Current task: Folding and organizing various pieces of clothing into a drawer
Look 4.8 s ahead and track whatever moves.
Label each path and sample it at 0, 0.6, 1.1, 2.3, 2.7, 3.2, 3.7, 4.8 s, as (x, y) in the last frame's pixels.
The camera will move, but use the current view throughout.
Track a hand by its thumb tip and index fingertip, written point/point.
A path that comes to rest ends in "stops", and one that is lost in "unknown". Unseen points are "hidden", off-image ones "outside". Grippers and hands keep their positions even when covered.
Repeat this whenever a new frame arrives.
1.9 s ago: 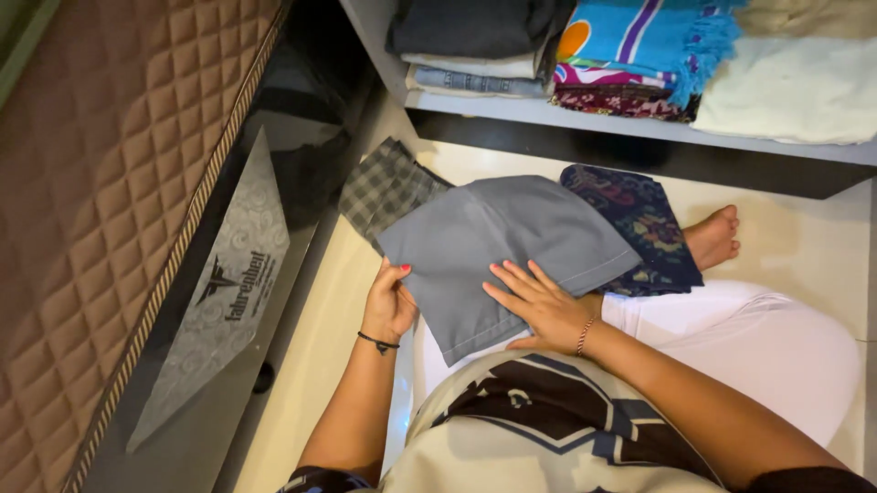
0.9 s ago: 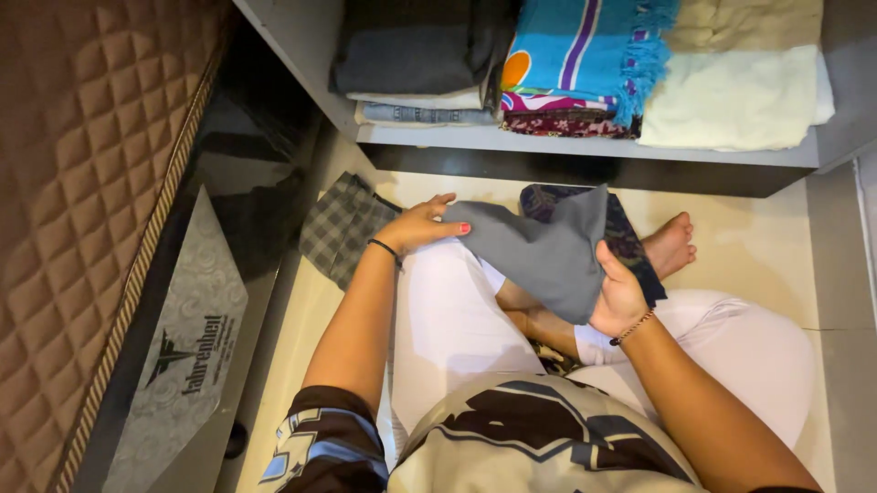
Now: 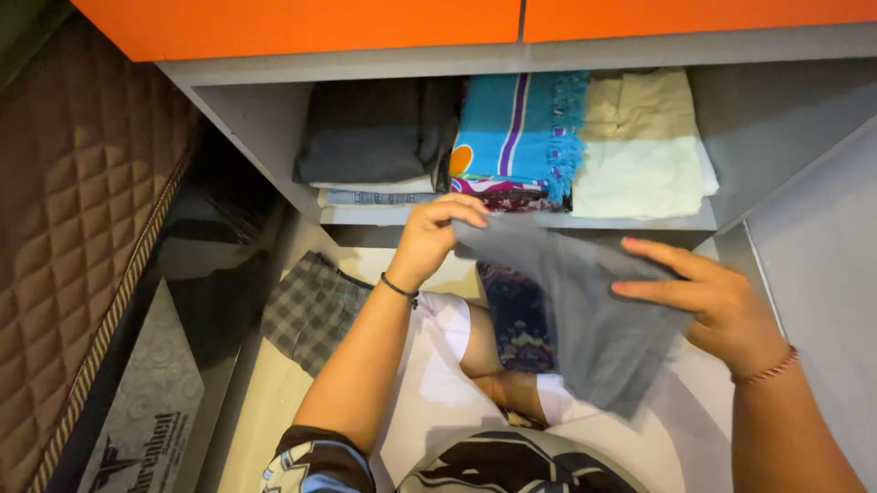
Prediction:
gray cloth: (582, 301) (567, 303) (561, 269) (524, 317) (536, 314) (654, 269) (502, 289) (510, 325)
left hand: (466, 234)/(480, 226) (487, 229)/(496, 219) (463, 267)/(479, 264) (455, 320)/(473, 310) (459, 304)/(475, 289) (476, 279)/(486, 253) (506, 283)/(530, 269) (504, 291)/(590, 274)
right hand: (676, 311)/(633, 272) (667, 329)/(633, 279) (632, 333)/(619, 324) (549, 361)/(563, 311) (502, 352)/(502, 316) (711, 263)/(671, 244) (556, 289)/(554, 250) (566, 365)/(549, 354)

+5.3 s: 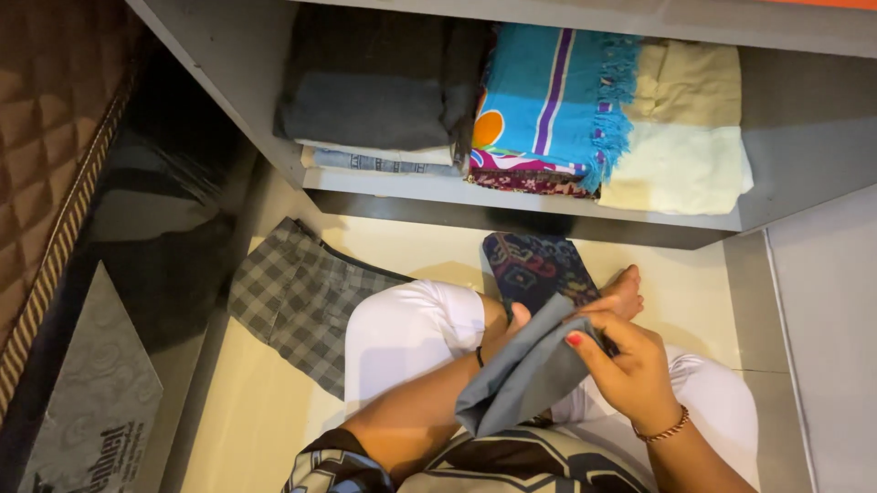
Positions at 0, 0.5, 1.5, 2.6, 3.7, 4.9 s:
gray cloth: (530, 367) (532, 387) (609, 368) (569, 312) (559, 319) (554, 298)
left hand: (509, 300)/(624, 299) (537, 318)/(597, 326) (562, 343)/(559, 320) (514, 265)/(507, 240) (508, 266)/(500, 240) (503, 263)/(478, 222)
right hand: (574, 341)/(575, 327) (564, 341)/(577, 300) (649, 356)/(661, 348) (519, 335)/(540, 280) (626, 314)/(623, 301) (522, 362)/(535, 310)

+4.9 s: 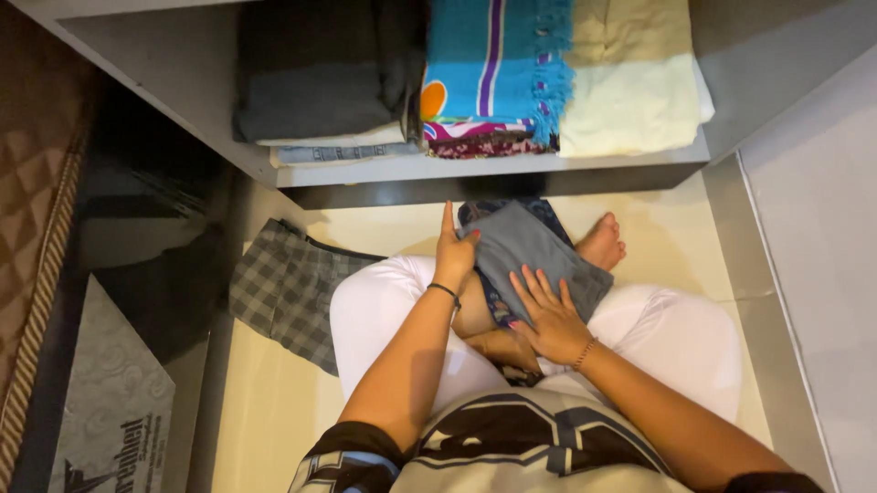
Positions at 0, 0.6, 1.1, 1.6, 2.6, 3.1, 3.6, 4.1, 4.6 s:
gray cloth: (534, 260) (592, 209) (638, 83) (543, 61) (531, 52) (495, 56) stops
navy patterned cloth: (528, 212) (528, 212) (528, 212) (528, 212) (528, 212) (528, 212) (525, 247) (530, 254) (542, 242)
left hand: (478, 235)/(446, 200) (478, 220)/(461, 202) (490, 219)/(486, 202) (503, 215)/(508, 200) (505, 212)/(511, 200) (492, 214)/(492, 200) (472, 216)/(465, 199) (481, 224)/(477, 208) (494, 242)/(486, 224)
right hand: (510, 327)/(514, 274) (642, 227)/(610, 226) (666, 31)/(650, 45) (452, 66)/(481, 24) (489, 56)/(487, 12) (450, 107)/(458, 67) (570, 248)/(574, 246) (558, 255)/(559, 246) (503, 277)/(499, 262)

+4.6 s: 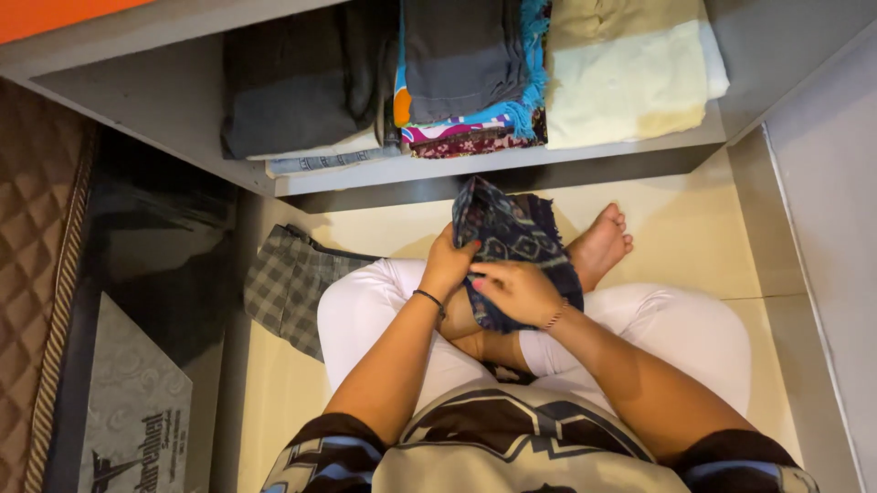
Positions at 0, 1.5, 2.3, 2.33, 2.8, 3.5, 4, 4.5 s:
navy patterned cloth: (514, 246) (384, 300) (422, 314) (416, 314) (397, 317) (333, 342) (348, 330) (425, 289)
left hand: (480, 244)/(473, 225) (325, 328)/(335, 317) (258, 368)/(278, 336) (258, 367)/(278, 334) (215, 358)/(238, 317) (146, 395)/(181, 344) (195, 404)/(215, 351) (418, 280)/(394, 239)
right hand: (482, 282)/(479, 266) (471, 259)/(483, 237) (650, 241)/(652, 210) (637, 243)/(641, 212) (527, 315)/(536, 266) (564, 290)/(531, 268) (599, 235)/(572, 211) (469, 340)/(451, 271)

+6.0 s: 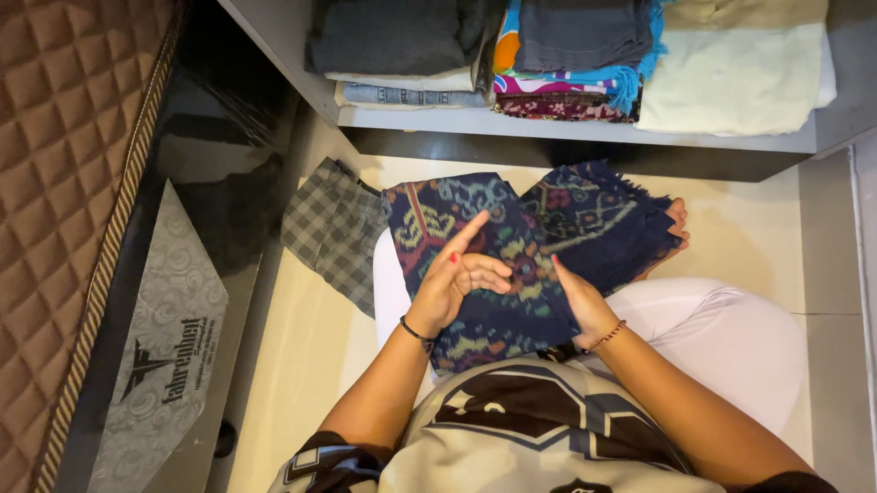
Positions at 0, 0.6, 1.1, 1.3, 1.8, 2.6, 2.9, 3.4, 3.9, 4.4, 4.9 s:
navy patterned cloth: (514, 260) (512, 262) (532, 253) (560, 218) (613, 157) outside (703, 357) (762, 363) (703, 307) (733, 328) (751, 341)
left hand: (453, 249)/(482, 216) (479, 227)/(466, 164) (459, 184)/(467, 171) (455, 144)/(459, 130) (501, 146)/(505, 96) (749, 180)/(763, 125) (592, 407)/(606, 391) (631, 317)/(651, 301) (624, 305)/(629, 254) (641, 324)/(654, 260) (672, 312)/(709, 257)
right hand: (551, 263)/(531, 265) (533, 284)/(517, 276) (575, 312)/(554, 306) (732, 281)/(624, 261) (721, 295)/(717, 240) outside outside/(737, 484) (810, 465)/(834, 438) (756, 385)/(808, 351) (817, 420)/(826, 387) (836, 421)/(855, 387)

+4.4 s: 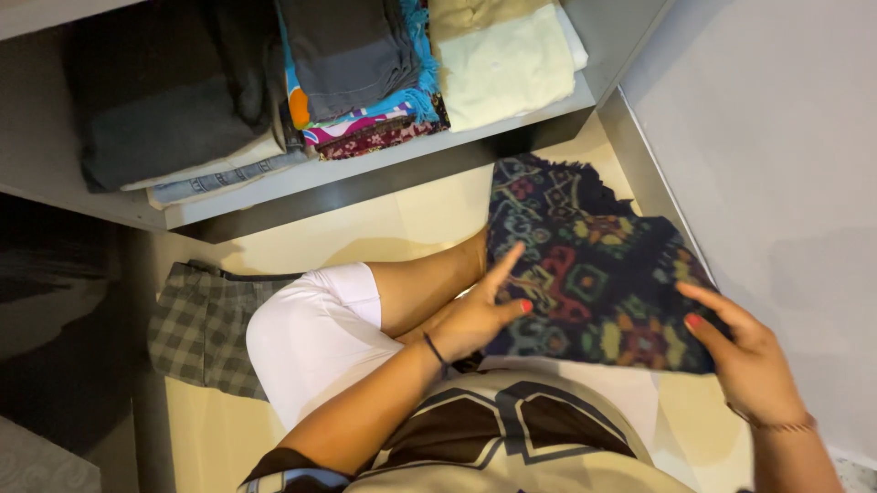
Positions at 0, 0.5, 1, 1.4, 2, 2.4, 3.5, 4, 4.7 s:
navy patterned cloth: (596, 274) (609, 282) (596, 272) (672, 164) (587, 304) (589, 307) (391, 308) (357, 306) (244, 334)
left hand: (525, 306)/(512, 243) (538, 287)/(542, 228) (506, 295)/(505, 255) (564, 130)/(574, 74) (473, 382)/(488, 360) (475, 373)/(489, 341) (329, 270)/(305, 234) (399, 333)/(396, 293) (156, 423)/(97, 395)
right hand: (688, 322)/(682, 290) (698, 317)/(698, 282) (667, 328)/(700, 275) (816, 189)/outside (664, 440)/(644, 405) (675, 445)/(652, 397) (407, 474)/(353, 436) (413, 462)/(368, 441) (449, 242)/(466, 226)

